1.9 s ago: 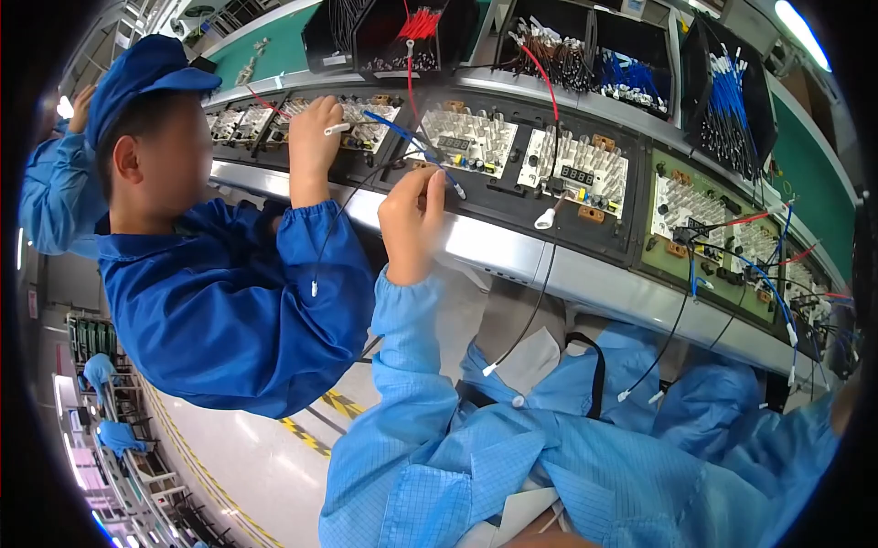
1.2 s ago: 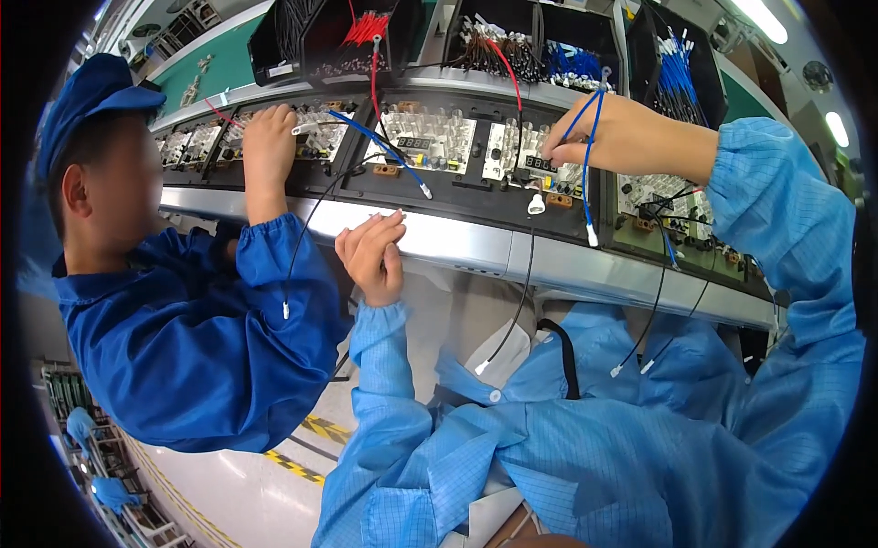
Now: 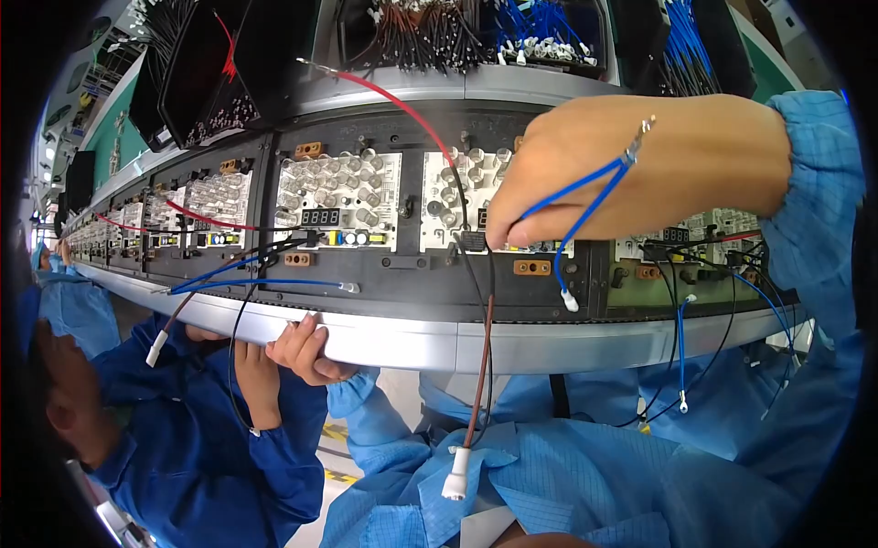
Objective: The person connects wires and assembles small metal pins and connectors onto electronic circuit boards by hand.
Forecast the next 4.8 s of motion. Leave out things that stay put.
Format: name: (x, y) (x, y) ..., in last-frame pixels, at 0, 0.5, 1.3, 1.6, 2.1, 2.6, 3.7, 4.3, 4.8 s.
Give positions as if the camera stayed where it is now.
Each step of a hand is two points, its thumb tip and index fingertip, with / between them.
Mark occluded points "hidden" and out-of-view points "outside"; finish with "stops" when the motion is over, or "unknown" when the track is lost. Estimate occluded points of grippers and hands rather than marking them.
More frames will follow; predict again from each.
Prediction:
blue V-shaped double wire with metal terminal: (605, 192) (607, 225) (512, 352) stops
left hand: (321, 367)/(322, 325) (318, 367)/(320, 327) (323, 358)/(325, 323) (314, 352)/(317, 319) (327, 337)/(332, 322) (327, 336)/(331, 323) (352, 413)/(311, 395) outside (281, 426)/(282, 414)
right hand: (528, 235)/(524, 231) (534, 237)/(531, 231) (599, 200)/(551, 190) unknown

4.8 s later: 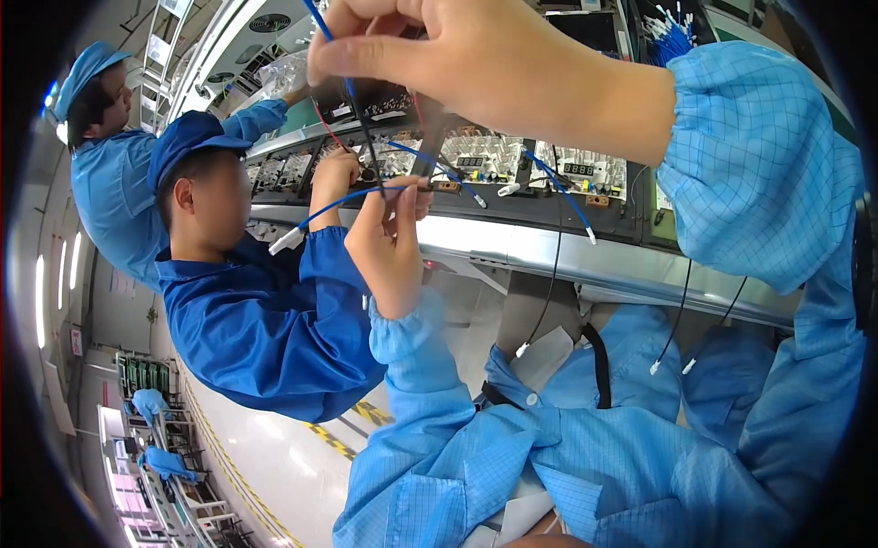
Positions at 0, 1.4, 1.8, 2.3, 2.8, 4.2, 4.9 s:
blue and black wire with white connector: (359, 195) (467, 148) (475, 144) (485, 140) (495, 136) (489, 141) (465, 156)
blue and black wire with white connector: (346, 82) (346, 41) (387, 18) (433, 13) (427, 23) (563, 128) (573, 128)
left hand: (411, 189)/(415, 184) (464, 152)/(462, 153) (457, 157)/(456, 145) (457, 159)/(455, 149) (454, 158)/(452, 149) (460, 152)/(454, 144) (463, 158)/(461, 143)
right hand: (321, 60)/(336, 73) (370, 6)/(378, 26) outside outside outside/(461, 3) (583, 133)/(577, 138) (588, 134)/(584, 140)

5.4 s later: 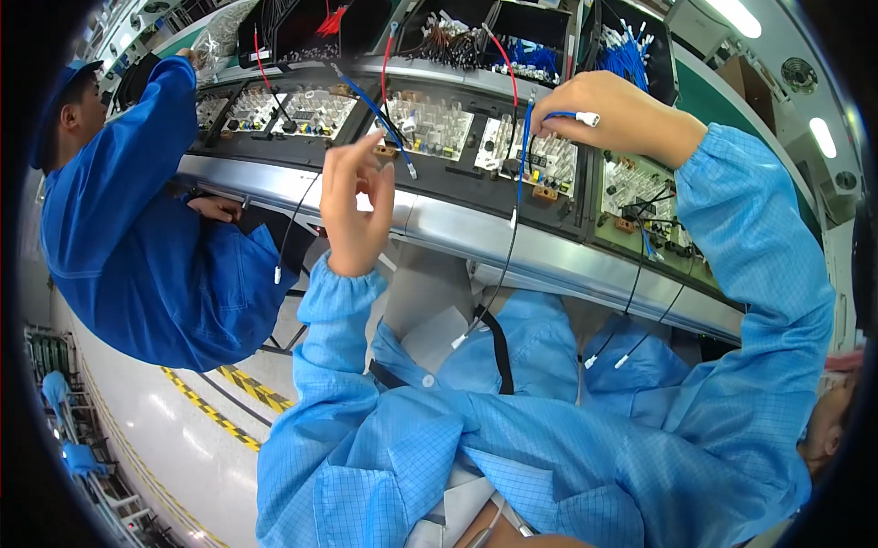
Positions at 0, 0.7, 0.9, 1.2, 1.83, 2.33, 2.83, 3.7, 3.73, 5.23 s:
blue and black wire with white connector: (380, 133) (421, 110) stops
blue and black wire with white connector: (549, 116) (574, 118) (569, 119) (553, 135) (550, 137) (607, 184) stops
left hand: (387, 169)/(380, 132) (413, 221)/(427, 209) (407, 223)/(424, 213) (407, 223)/(424, 212) (404, 222)/(420, 214) (387, 229)/(406, 213) (369, 235)/(392, 215) (360, 229)/(359, 200) (361, 230)/(359, 201) (447, 285)/(449, 271)
right hand: (551, 128)/(544, 129) (582, 129)/(570, 133) (575, 130)/(566, 136) (556, 143)/(554, 143) (552, 149)/(550, 153) (588, 135)/(562, 121) (557, 434)/(542, 431) (448, 290)/(446, 306) (450, 288)/(448, 304) (449, 277)/(453, 298)

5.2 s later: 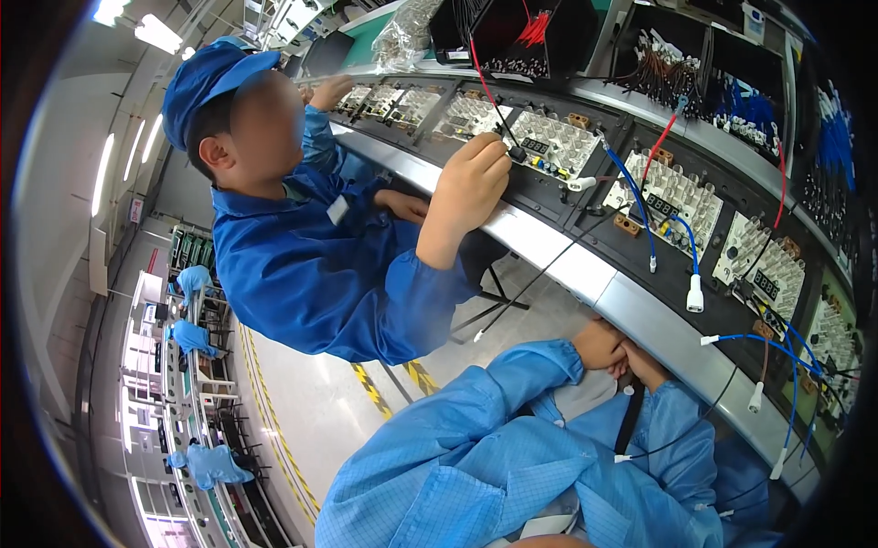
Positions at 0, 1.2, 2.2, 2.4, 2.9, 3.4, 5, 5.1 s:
left hand: (622, 351)/(630, 336) (621, 349)/(631, 334) (617, 346)/(628, 333) (619, 347)/(631, 333) (618, 344)/(628, 330) (616, 344)/(624, 331) (611, 338)/(617, 325) (608, 338)/(614, 325)

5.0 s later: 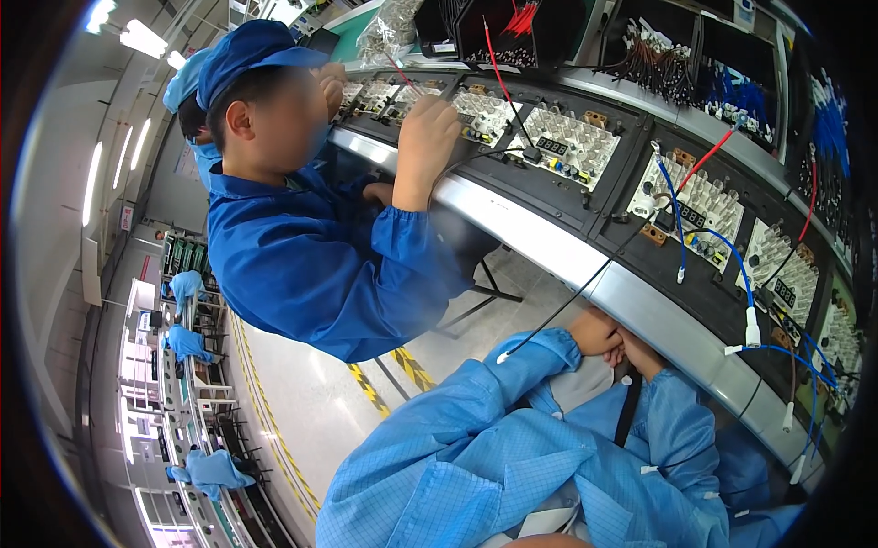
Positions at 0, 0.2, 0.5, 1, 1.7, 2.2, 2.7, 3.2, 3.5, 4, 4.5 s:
left hand: (620, 337)/(625, 323) (618, 337)/(622, 323) (617, 337)/(622, 322) (616, 335)/(621, 321) (613, 335)/(619, 321) (613, 334)/(618, 320) (612, 332)/(619, 316) (609, 330)/(615, 316) stops

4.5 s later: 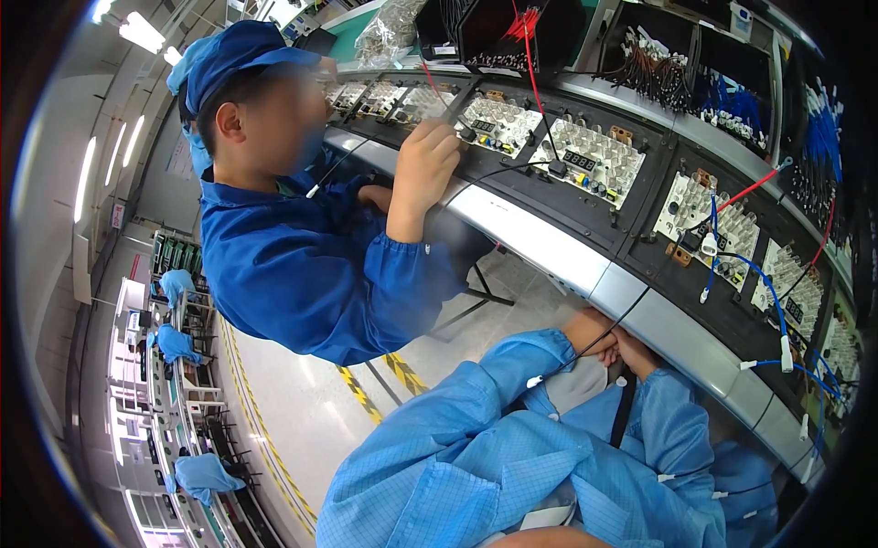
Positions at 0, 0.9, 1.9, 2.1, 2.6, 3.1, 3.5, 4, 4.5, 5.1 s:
left hand: (614, 335)/(616, 326) (569, 338)/(580, 335) (621, 238)/(629, 244) (617, 243)/(625, 249) (608, 243)/(613, 248) (592, 242)/(599, 252) (593, 243)/(600, 252) (577, 225)/(586, 240) (580, 216)/(594, 233) (585, 219)/(597, 231)
right hand: (615, 321)/(605, 352) (595, 390)/(594, 378) unknown

